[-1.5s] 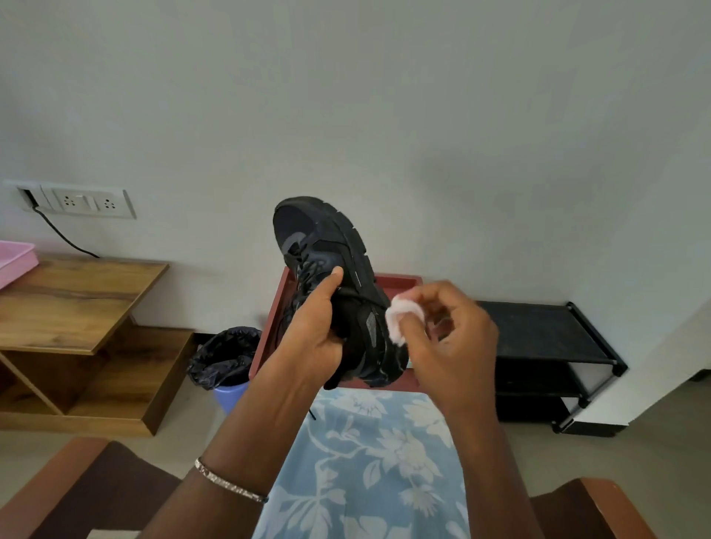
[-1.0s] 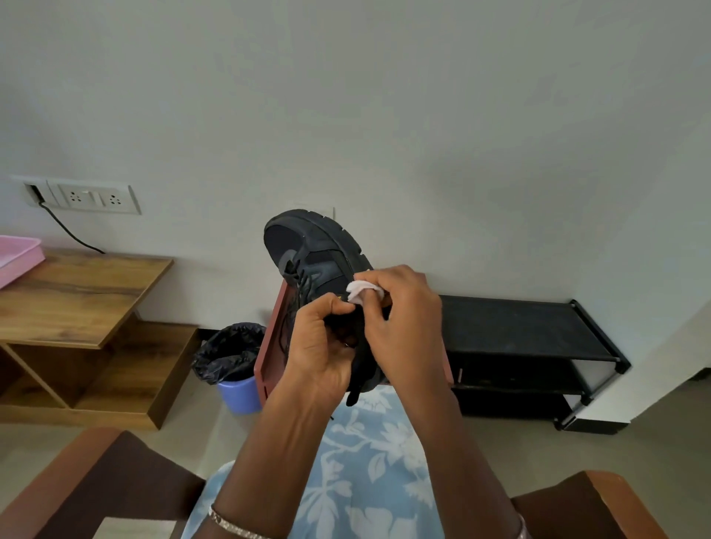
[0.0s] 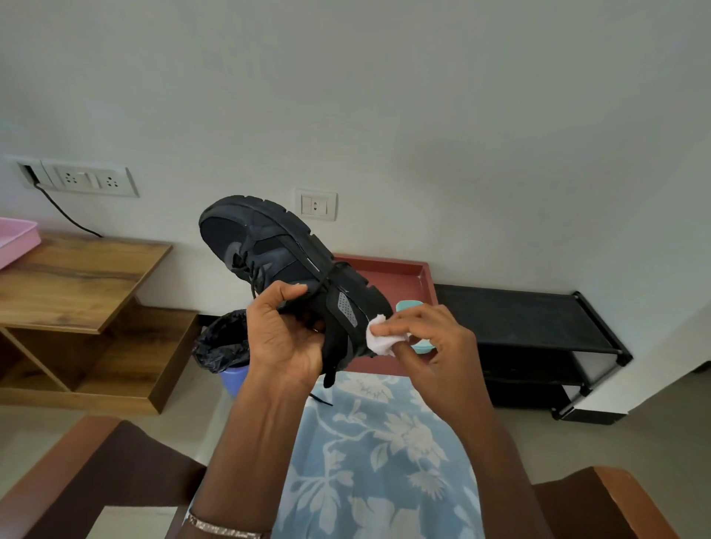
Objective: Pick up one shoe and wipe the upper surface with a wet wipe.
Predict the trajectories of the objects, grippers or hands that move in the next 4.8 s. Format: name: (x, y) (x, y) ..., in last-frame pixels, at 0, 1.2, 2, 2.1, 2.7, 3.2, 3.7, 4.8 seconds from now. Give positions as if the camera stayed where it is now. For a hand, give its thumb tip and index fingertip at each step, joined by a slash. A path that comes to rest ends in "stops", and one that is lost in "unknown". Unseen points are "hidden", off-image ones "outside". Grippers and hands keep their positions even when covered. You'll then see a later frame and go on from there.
black sneaker: (298, 272) (291, 289) (284, 283) (274, 285) (280, 285) (263, 285) (264, 284) (286, 288)
white wet wipe: (382, 336) (356, 310) (440, 281) (447, 284) (350, 302) (357, 298) (302, 305) (371, 269)
left hand: (312, 290)/(316, 283) (324, 302)/(334, 288) (263, 275)/(300, 263) (255, 275)/(293, 263) (291, 290)/(302, 273) (311, 307)/(320, 276) (300, 277)/(329, 280) (339, 306)/(345, 306)
right hand: (391, 335)/(378, 324) (377, 313)/(365, 291) (453, 285)/(437, 272) (469, 282)/(453, 271) (362, 304)/(349, 292) (373, 307)/(363, 291) (317, 307)/(307, 295) (383, 258)/(382, 255)

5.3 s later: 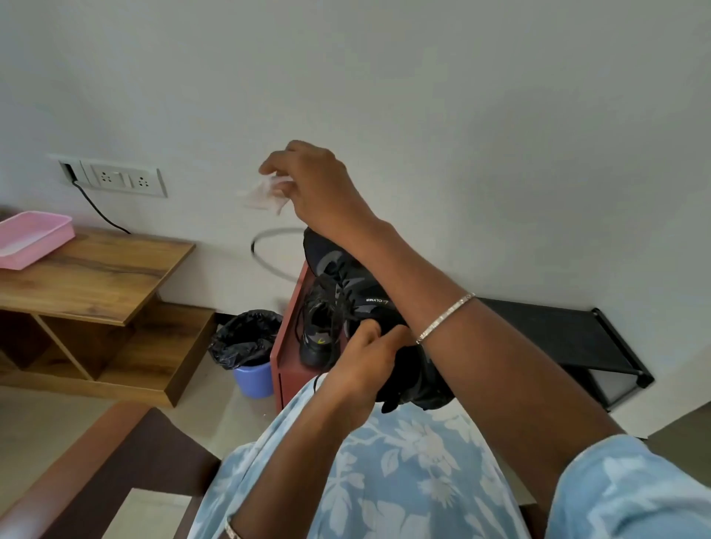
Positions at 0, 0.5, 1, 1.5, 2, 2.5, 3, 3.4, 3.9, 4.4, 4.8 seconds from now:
black sneaker: (367, 306) (333, 284) (310, 290) (299, 291) (308, 288) (303, 297) (298, 296) (299, 285) (303, 290) (306, 294) (301, 288)
white wet wipe: (268, 193) (395, 279) (346, 318) (345, 319) (337, 316) (334, 324) (358, 280) (356, 325) (362, 281) (358, 289) (349, 284)
left hand: (422, 330)/(402, 340) (357, 274)/(367, 286) (314, 267)/(341, 279) (318, 266)/(347, 282) (315, 265)/(339, 276) (303, 259)/(345, 283) (338, 279)/(343, 290) (318, 271)/(327, 282) (326, 277)/(334, 283) (333, 280)/(352, 284) (344, 282)/(352, 289)
right hand: (295, 187)/(271, 172) (407, 283)/(408, 269) (349, 333)/(353, 333) (350, 328)/(350, 319) (342, 337)/(343, 326) (351, 331)/(348, 327) (386, 285)/(374, 275) (373, 327)/(365, 321) (395, 279)/(375, 267) (382, 296)/(372, 283) (358, 294)/(346, 278)

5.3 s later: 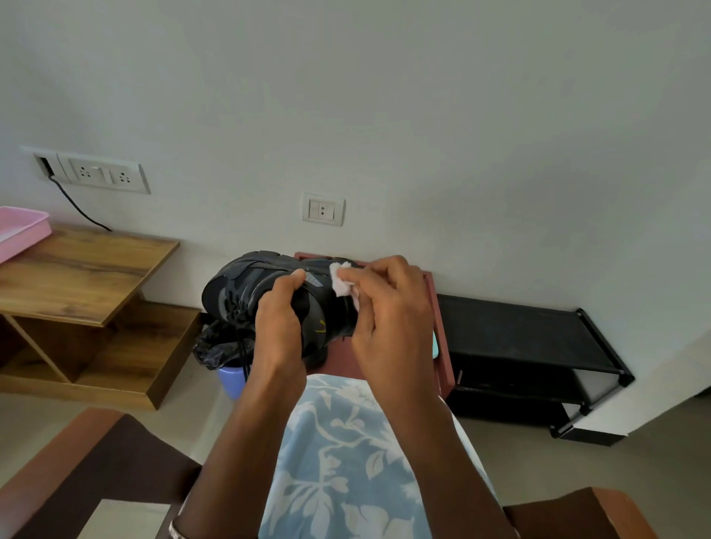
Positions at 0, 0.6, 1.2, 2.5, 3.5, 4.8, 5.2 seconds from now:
black sneaker: (284, 287) (337, 285) (344, 299) (334, 297) (353, 293) (356, 271) (349, 261)
white wet wipe: (342, 280) (352, 259) (356, 258) (351, 237) (377, 234) (360, 258) (320, 266)
left hand: (308, 266)/(329, 272) (340, 237)/(369, 251) (305, 225)/(360, 241) (291, 229)/(343, 228) (308, 235)/(358, 232) (286, 218)/(341, 214) (298, 226)/(332, 241)
right hand: (368, 291)/(351, 269) (376, 268)/(362, 255) (382, 282)/(373, 270) (373, 261)/(370, 245) (409, 243)/(390, 228) (384, 283)/(375, 272) (359, 277)/(346, 267)

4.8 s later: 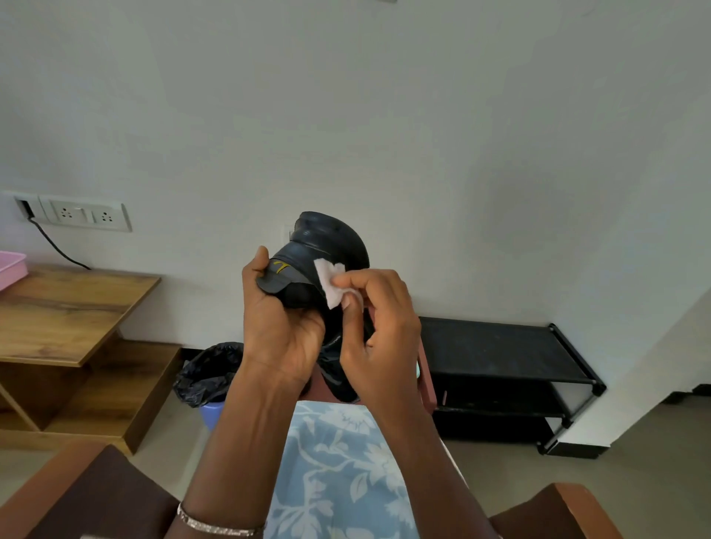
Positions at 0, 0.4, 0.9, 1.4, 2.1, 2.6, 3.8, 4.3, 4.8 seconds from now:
black sneaker: (330, 295) (323, 286) (318, 300) (311, 309) (319, 318) (322, 318) (320, 305) (340, 285) (372, 301)
white wet wipe: (332, 282) (295, 291) (301, 307) (317, 317) (336, 292) (359, 311) (313, 322) (374, 290) (444, 322)
left hand: (264, 250)/(314, 244) (276, 257)/(307, 269) (252, 277)/(292, 266) (236, 284)/(262, 266) (261, 293)/(291, 277) (262, 291)/(289, 277) (278, 286)/(315, 278) (295, 247)/(318, 239) (392, 266)/(393, 274)
right hand: (355, 304)/(345, 294) (331, 299)/(319, 291) (330, 320)/(320, 309) (330, 324)/(323, 309) (349, 295)/(349, 286) (365, 310)/(363, 306) (326, 325)/(321, 317) (385, 299)/(380, 294) (447, 323)/(451, 317)

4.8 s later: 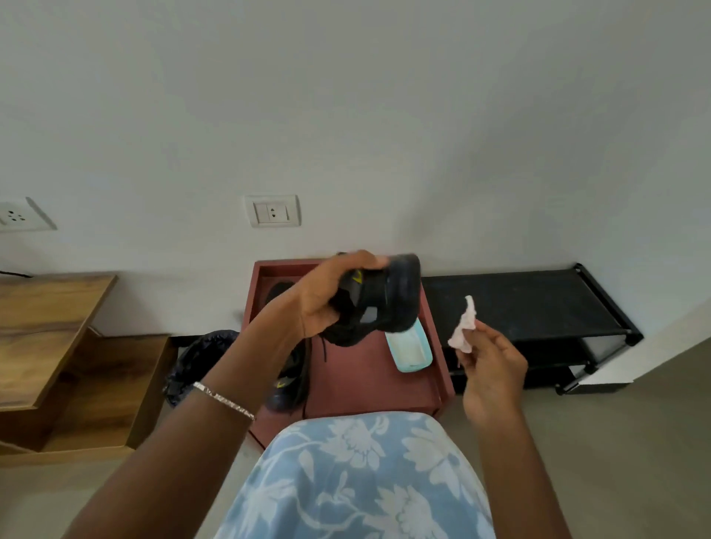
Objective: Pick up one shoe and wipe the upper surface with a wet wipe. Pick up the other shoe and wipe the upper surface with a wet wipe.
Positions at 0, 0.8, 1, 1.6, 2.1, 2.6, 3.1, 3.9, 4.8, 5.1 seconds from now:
black sneaker: (367, 302) (350, 335) (352, 333) (351, 334) (351, 334) (351, 334) (351, 334) (351, 334) hidden hidden
black sneaker: (287, 353) (287, 353) (287, 353) (288, 343) (285, 343) (287, 310) (270, 300) (232, 297) (294, 313) (300, 315)
white wet wipe: (463, 328) (404, 338) (382, 340) (354, 348) (351, 340) (308, 324) (344, 337) (451, 348) (262, 385) (272, 384)
left hand: (387, 275)/(390, 283) (365, 376)/(357, 362) (373, 367)/(360, 360) (292, 332)/(290, 342) (285, 318)/(293, 321) (258, 320)/(284, 310) (201, 332)/(241, 308) (119, 384)/(177, 343) (205, 419)/(268, 381) (178, 399)/(275, 381)
right hand: (468, 328)/(473, 321) (403, 335)/(407, 330) (383, 340)/(386, 332) (356, 349)/(357, 343) (356, 341)/(351, 334) (312, 328)/(312, 316) (347, 338)/(346, 328) (460, 352)/(461, 339) (308, 379)/(298, 362) (306, 392)/(293, 377)

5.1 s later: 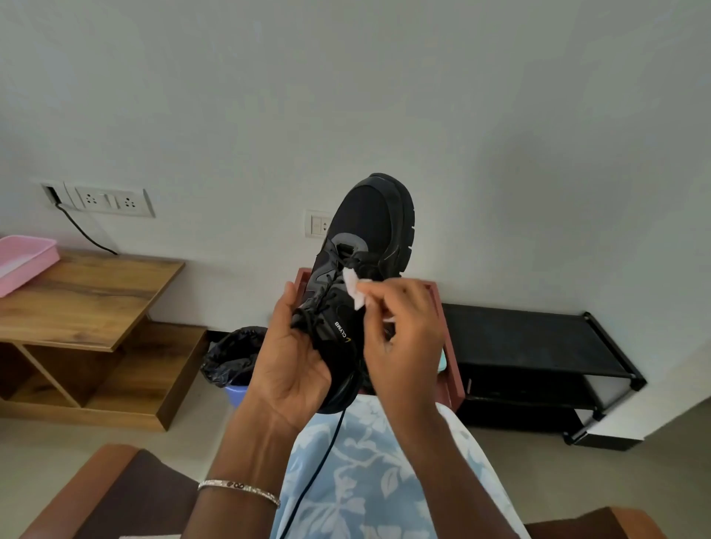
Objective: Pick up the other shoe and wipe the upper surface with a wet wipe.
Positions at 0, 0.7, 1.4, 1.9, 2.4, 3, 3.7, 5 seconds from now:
black sneaker: (353, 283) (362, 284) (374, 286) (373, 288) (359, 287) (352, 289) (356, 284) (339, 280)
white wet wipe: (354, 288) (347, 310) (370, 289) (349, 314) (330, 335) (340, 329) (350, 311) (351, 342)
left hand: (300, 282)/(355, 288) (323, 296)/(365, 300) (339, 303)/(374, 303) (340, 305)/(370, 308) (332, 304)/(364, 305) (346, 370)/(362, 310) (345, 363)/(362, 294) (330, 333)/(347, 280)
right hand: (375, 296)/(368, 286) (382, 302)/(368, 296) (395, 288)/(386, 279) (371, 319)/(363, 308) (347, 333)/(342, 326) (360, 333)/(348, 324) (365, 308)/(368, 305) (359, 336)/(356, 323)

